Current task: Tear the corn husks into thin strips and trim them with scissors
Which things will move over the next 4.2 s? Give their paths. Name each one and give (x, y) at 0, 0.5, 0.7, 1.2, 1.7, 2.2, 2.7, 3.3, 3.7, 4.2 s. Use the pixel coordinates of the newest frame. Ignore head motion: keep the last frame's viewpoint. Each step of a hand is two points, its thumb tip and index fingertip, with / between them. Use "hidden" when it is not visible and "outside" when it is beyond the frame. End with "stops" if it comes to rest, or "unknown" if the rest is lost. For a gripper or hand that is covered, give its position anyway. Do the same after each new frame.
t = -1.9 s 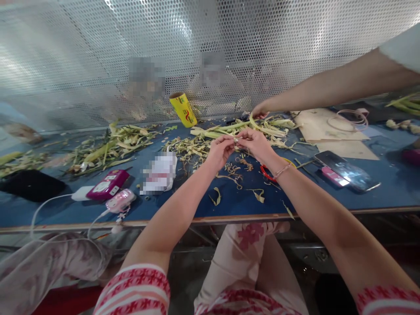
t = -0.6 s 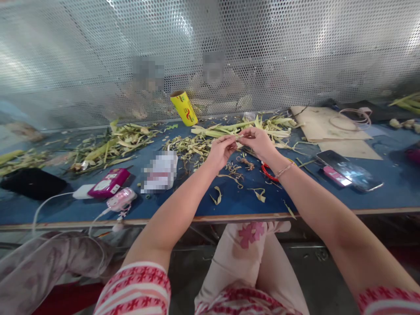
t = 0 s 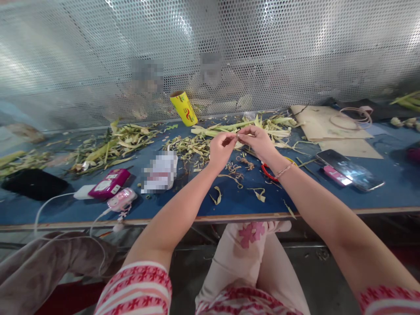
left hand: (239, 138)/(238, 137) (238, 137)/(238, 138) (237, 137)/(236, 139) (234, 130)/(231, 138) (234, 129)/(231, 137) (236, 135)/(232, 139) (234, 138)/(231, 139) (233, 135)/(232, 139) (234, 136)/(235, 139) (236, 138)/(235, 140)

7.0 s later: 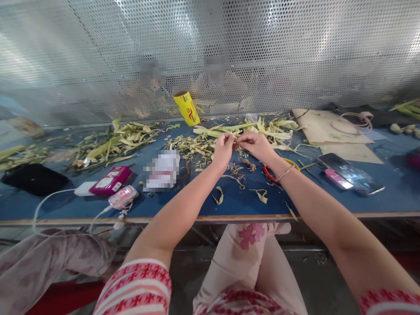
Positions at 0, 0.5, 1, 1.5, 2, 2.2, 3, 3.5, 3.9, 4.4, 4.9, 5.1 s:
thin corn husk strip: (236, 140) (238, 140) (238, 139) (240, 140) (239, 141) (240, 139) (242, 139) (244, 138) (242, 137) (236, 137) (239, 141) (239, 142)
left hand: (233, 135)/(234, 138) (235, 136)/(235, 138) (239, 139)/(235, 137) (239, 143)/(236, 139) (239, 143)/(237, 139) (240, 141)/(238, 138) (241, 140)/(240, 138) (246, 142)/(245, 140) (245, 139)/(245, 142) (236, 133)/(235, 141) (238, 135)/(237, 141) (238, 137)/(238, 141)
right hand: (239, 143)/(236, 144) (240, 145)/(238, 140) (240, 141)/(239, 141) (242, 141)/(242, 138) (238, 141)/(240, 138) (238, 139)/(239, 138) (240, 134)/(239, 138) (240, 132)/(244, 136) (239, 134)/(241, 136) (238, 145)/(233, 136) (240, 140)/(238, 139) (239, 139)/(237, 141)

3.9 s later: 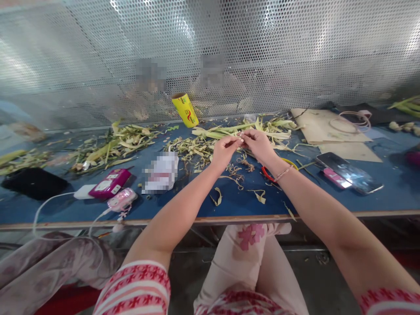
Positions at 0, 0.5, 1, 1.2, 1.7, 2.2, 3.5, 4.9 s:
left hand: (243, 140)/(243, 142) (234, 134)/(234, 141) (236, 136)/(235, 141) (236, 138)/(236, 142) (239, 144)/(241, 144) (239, 141)/(239, 144) (241, 141)/(239, 144) (238, 139)/(239, 140)
right hand: (237, 135)/(239, 137) (236, 145)/(231, 137) (238, 140)/(236, 139) (237, 140)/(235, 141) (238, 137)/(237, 139) (239, 137)/(242, 139) (241, 138)/(242, 139) (243, 137)/(238, 135)

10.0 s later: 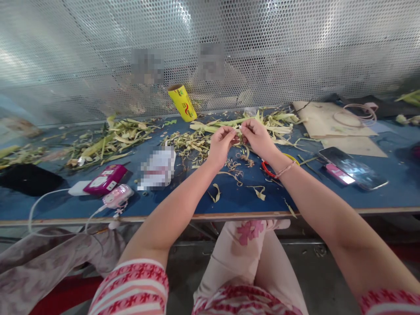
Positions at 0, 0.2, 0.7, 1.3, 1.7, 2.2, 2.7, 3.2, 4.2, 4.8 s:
thin corn husk strip: (238, 133) (238, 132) (238, 135) (242, 137) (242, 138) (244, 139) (247, 138) (248, 139) (246, 138) (244, 139)
left hand: (236, 130)/(234, 133) (236, 129)/(234, 130) (237, 129)/(236, 129) (244, 137)/(243, 135) (242, 133)/(241, 135) (239, 132)/(241, 132) (238, 132)/(241, 133) (237, 136)/(240, 133) (243, 133)/(239, 132) (240, 132)/(240, 129)

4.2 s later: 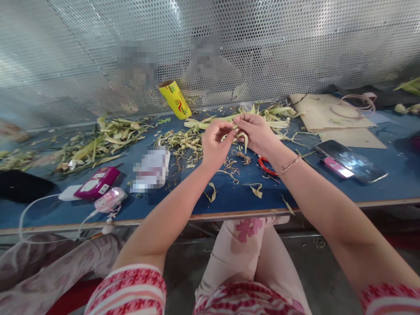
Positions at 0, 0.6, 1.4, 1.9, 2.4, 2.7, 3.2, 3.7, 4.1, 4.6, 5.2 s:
thin corn husk strip: (241, 135) (238, 136) (235, 131) (235, 127) (236, 128) (236, 128) (234, 125) (232, 126) (232, 126) (231, 125) (228, 126)
left hand: (238, 129)/(233, 128) (234, 128)/(234, 125) (235, 127)/(230, 125) (234, 126)/(232, 122) (236, 127)/(232, 126) (235, 126)/(234, 126) (233, 125)/(233, 127) (231, 127)/(232, 129) (230, 126)/(231, 131) (230, 124)/(229, 130) (226, 124)/(226, 131)
right hand: (229, 117)/(236, 123) (230, 116)/(238, 121) (231, 117)/(236, 123) (235, 115)/(239, 121) (238, 122)/(239, 124) (239, 121)/(239, 123) (235, 118)/(236, 120) (232, 122)/(235, 127) (234, 124)/(234, 127) (230, 123)/(233, 127) (226, 126)/(230, 129)

